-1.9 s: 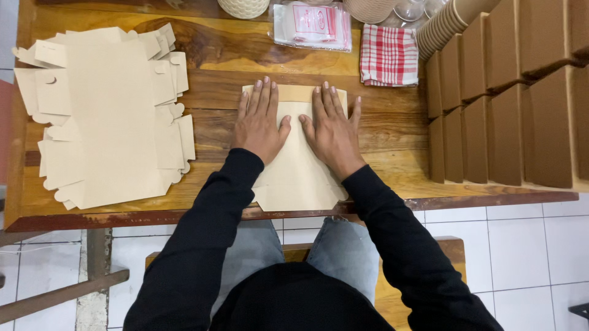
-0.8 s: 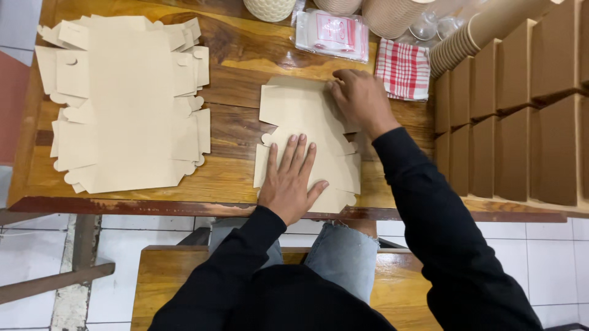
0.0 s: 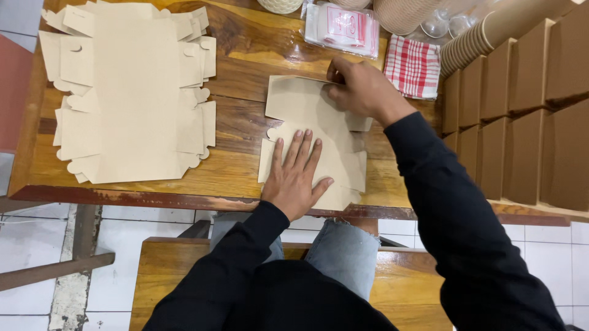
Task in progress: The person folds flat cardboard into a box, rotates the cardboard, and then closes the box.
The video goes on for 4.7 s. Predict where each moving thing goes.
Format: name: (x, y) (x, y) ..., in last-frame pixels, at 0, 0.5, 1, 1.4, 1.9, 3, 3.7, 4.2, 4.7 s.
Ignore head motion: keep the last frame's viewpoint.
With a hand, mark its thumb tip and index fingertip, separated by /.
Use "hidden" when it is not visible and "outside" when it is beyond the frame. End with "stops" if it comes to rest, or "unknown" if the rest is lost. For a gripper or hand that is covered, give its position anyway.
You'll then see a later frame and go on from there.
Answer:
small die-cut cardboard box blank: (315, 142) (312, 156) (313, 158) (313, 163) (314, 164) (315, 164) (314, 164) (314, 162) (312, 147)
left hand: (333, 178)/(320, 142) (330, 183)/(320, 162) (330, 194)/(305, 208) (309, 159)/(309, 133) (311, 159)/(308, 131) (310, 160)/(300, 125) (311, 162)/(289, 121) (302, 205)/(264, 131) (299, 202)/(258, 132)
right hand: (327, 93)/(332, 82) (330, 169)/(323, 149) (320, 195)/(314, 161) (308, 176)/(315, 161) (311, 181)/(326, 160) (319, 189)/(340, 159) (316, 187)/(341, 163) (317, 198)/(338, 152) (332, 127)/(339, 100)

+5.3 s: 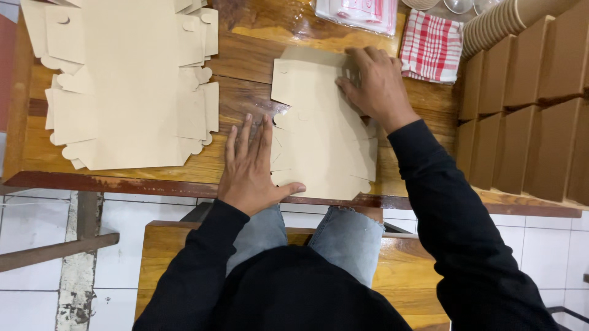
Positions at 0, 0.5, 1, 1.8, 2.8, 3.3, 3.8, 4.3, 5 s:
small die-cut cardboard box blank: (322, 126) (329, 124) (330, 126) (333, 126) (334, 109) stops
left hand: (304, 188)/(267, 118) (249, 152)/(275, 125) (264, 154)/(280, 144) (266, 165)/(280, 146) (295, 132)/(313, 121) (323, 138)/(317, 124) (321, 138)/(319, 117) (324, 141)/(317, 118) (314, 137)/(318, 114)
right hand: (340, 81)/(348, 51) (391, 150)/(396, 132) (383, 164)/(374, 153) (375, 184)/(365, 153) (365, 134)/(370, 122) (331, 140)/(361, 122) (326, 145)/(363, 123) (335, 147)/(363, 123) (353, 152)/(361, 124)

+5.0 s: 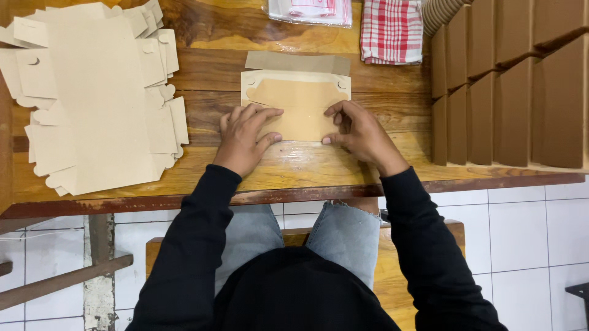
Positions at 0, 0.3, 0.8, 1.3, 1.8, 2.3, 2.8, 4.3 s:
small die-cut cardboard box blank: (296, 105) (296, 104) (298, 103) (298, 106) (298, 116) (297, 126) (297, 113) (294, 107)
left hand: (281, 135)/(282, 113) (281, 136)/(278, 108) (270, 113)/(250, 79) (259, 114)/(233, 75) (209, 102)/(252, 87) (274, 147)/(266, 108) (275, 134)/(272, 109) (293, 155)/(288, 139)
right hand: (324, 145)/(328, 116) (323, 143)/(326, 115) (334, 110)/(347, 82) (335, 113)/(344, 85) (341, 174)/(335, 165) (334, 194)/(329, 185) (326, 187)/(327, 157) (303, 157)/(322, 147)

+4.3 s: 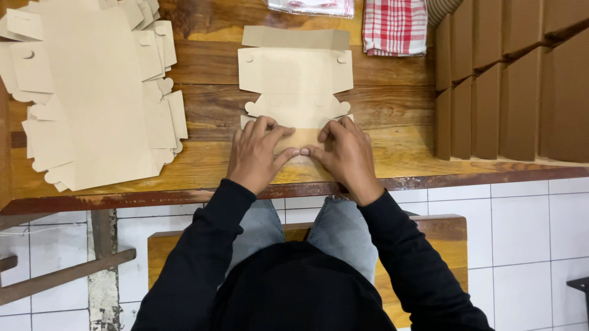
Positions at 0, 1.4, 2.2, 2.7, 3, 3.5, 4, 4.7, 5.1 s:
small die-cut cardboard box blank: (295, 101) (298, 103) (299, 108) (293, 115) (300, 126) (306, 137) stops
left hand: (295, 151)/(289, 134) (275, 166)/(271, 135) (282, 167)/(274, 146) (283, 209)/(278, 148) (221, 144)/(213, 122) (245, 139)/(231, 104) (247, 140)/(244, 65) (248, 138)/(252, 118) (248, 137)/(249, 120)
right hand: (305, 152)/(324, 142) (327, 158)/(340, 123) (331, 152)/(335, 148) (290, 160)/(310, 124) (323, 172)/(314, 127) (350, 167)/(326, 131) (329, 173)/(327, 131) (295, 133)/(291, 117) (260, 120)/(249, 106)

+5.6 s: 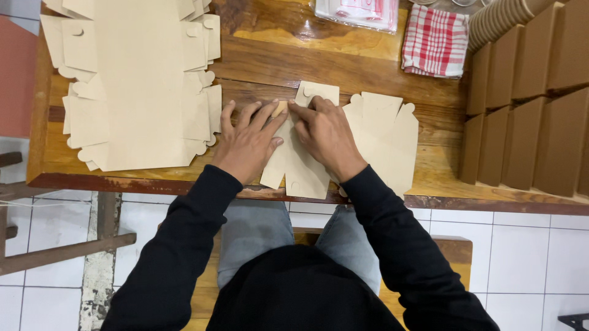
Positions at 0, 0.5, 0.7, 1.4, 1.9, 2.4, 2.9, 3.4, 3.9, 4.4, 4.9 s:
left hand: (281, 139)/(285, 116) (279, 140)/(274, 119) (280, 144)/(293, 130) (299, 150)/(304, 112) (299, 152)/(301, 107) (299, 152)/(297, 107) (296, 151)/(294, 100) (336, 152)/(343, 129) (341, 157)/(346, 118) stops
right hand: (301, 120)/(290, 107) (333, 127)/(335, 90) (333, 130)/(335, 81) (314, 138)/(316, 123) (311, 131)/(313, 111) (330, 129)/(333, 112) (357, 145)/(367, 114) (354, 145)/(365, 101) (358, 146)/(355, 128) (356, 142)/(353, 120) (363, 146)/(358, 123)

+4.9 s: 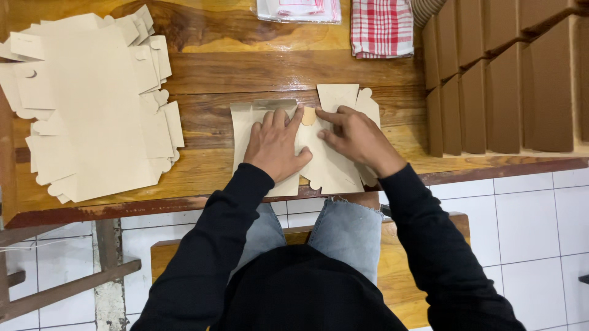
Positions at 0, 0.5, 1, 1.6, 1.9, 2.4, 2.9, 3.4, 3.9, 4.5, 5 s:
small die-cut cardboard box blank: (306, 145) (303, 144) (295, 144) (295, 146) (292, 147) (292, 147) (293, 146) (285, 145) stops
left hand: (306, 153)/(301, 111) (302, 151)/(305, 135) (309, 160)/(310, 141) (313, 159)/(306, 127) (316, 160)/(320, 111) (316, 159)/(317, 112) (313, 159)/(322, 108) (299, 158)/(307, 138) (334, 164)/(333, 134) (341, 165)/(340, 115) (340, 165)/(339, 115)
right hand: (323, 136)/(316, 115) (352, 144)/(350, 133) (343, 145)/(333, 87) (339, 133)/(335, 103) (329, 146)/(331, 129) (331, 136)/(333, 118) (349, 146)/(347, 106) (348, 151)/(358, 99) (344, 145)/(352, 87) (346, 146)/(348, 122) (346, 145)/(346, 112)

